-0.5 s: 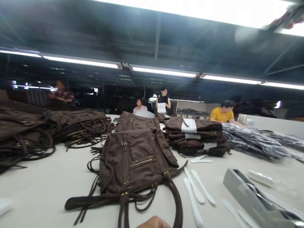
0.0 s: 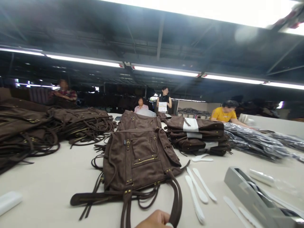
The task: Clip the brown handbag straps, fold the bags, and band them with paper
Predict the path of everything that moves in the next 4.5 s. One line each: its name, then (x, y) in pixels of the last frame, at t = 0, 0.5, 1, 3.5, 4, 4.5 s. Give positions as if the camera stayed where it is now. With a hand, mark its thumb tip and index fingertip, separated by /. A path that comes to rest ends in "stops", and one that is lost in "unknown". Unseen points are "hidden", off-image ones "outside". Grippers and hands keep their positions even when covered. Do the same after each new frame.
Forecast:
brown handbag: (141, 157) (141, 157) (137, 125) stops
brown handbag: (21, 118) (21, 118) (21, 118) (21, 118) (21, 118) (44, 117)
white plastic strap clip: hidden outside (136, 167) stops

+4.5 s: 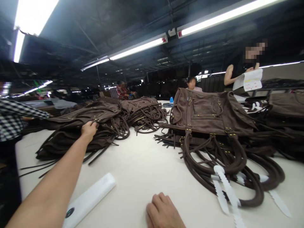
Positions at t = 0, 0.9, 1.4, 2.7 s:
brown handbag: (85, 116) (143, 151) (150, 152) hidden
left hand: (101, 121)/(98, 120) (204, 140)/(198, 145) (136, 205)/(137, 181) unknown
right hand: (151, 210)/(149, 216) (160, 188)/(160, 172) (159, 160)/(158, 161) unknown

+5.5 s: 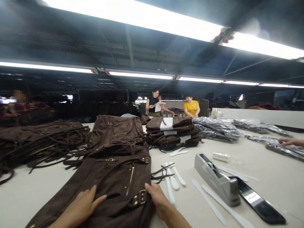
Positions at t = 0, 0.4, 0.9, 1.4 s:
brown handbag: (107, 187) (98, 204) (91, 215) (89, 213)
left hand: (101, 197)/(98, 191) (93, 196)/(90, 188) (79, 188)/(78, 186) (72, 188)/(70, 187)
right hand: (144, 181)/(140, 185) outside/(119, 226) (144, 188)/(146, 184) (147, 198)/(147, 188)

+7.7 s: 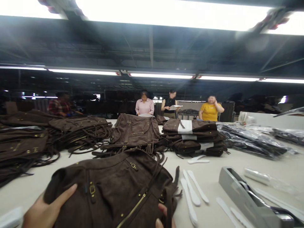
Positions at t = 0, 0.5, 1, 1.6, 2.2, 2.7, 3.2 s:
brown handbag: hidden (126, 151) (132, 151) (133, 156) (133, 156) (128, 158) (124, 156)
white plastic strap clip: (228, 213) (228, 213) (228, 213) (228, 213) (228, 213) (208, 204) (156, 197)

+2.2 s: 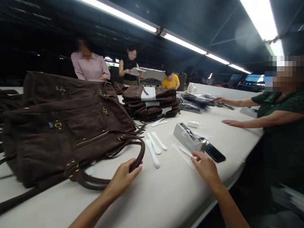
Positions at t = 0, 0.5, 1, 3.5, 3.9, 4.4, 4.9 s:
brown handbag: (71, 136) (64, 140) (54, 140) (69, 137) stops
white plastic strap clip: (183, 156) (168, 153) (116, 173) (99, 176) (89, 186) (99, 184) (96, 188)
left hand: (143, 167)/(143, 166) (138, 173)/(140, 167) (119, 156)/(123, 154) (110, 157)/(116, 157) (125, 166)/(126, 177) (122, 161)/(128, 169) (124, 165)/(127, 159)
right hand: (193, 157)/(191, 154) (178, 154)/(179, 156) (141, 170)/(145, 162) (121, 164)/(129, 168) (121, 156)/(116, 161) (120, 158)/(124, 167) (118, 161)/(119, 159)

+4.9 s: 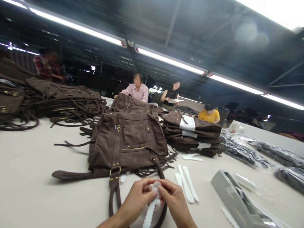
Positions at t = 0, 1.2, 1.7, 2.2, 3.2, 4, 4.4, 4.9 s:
white plastic strap clip: (152, 208) (150, 210) (150, 210) (150, 212) (152, 210) (158, 203) (157, 208) (158, 191)
left hand: (161, 193)/(162, 188) (154, 189)/(163, 183) (154, 189)/(162, 183) (154, 188)/(162, 182) (154, 190)/(164, 184) (161, 188)/(165, 183) (160, 185)/(164, 186) (154, 177)/(152, 182)
right hand: (157, 185)/(154, 183) (159, 187)/(157, 191) (159, 187)/(158, 193) (159, 187)/(158, 194) (159, 188)/(158, 192) (159, 187)/(159, 190) (160, 185)/(159, 188) (160, 183)/(156, 191)

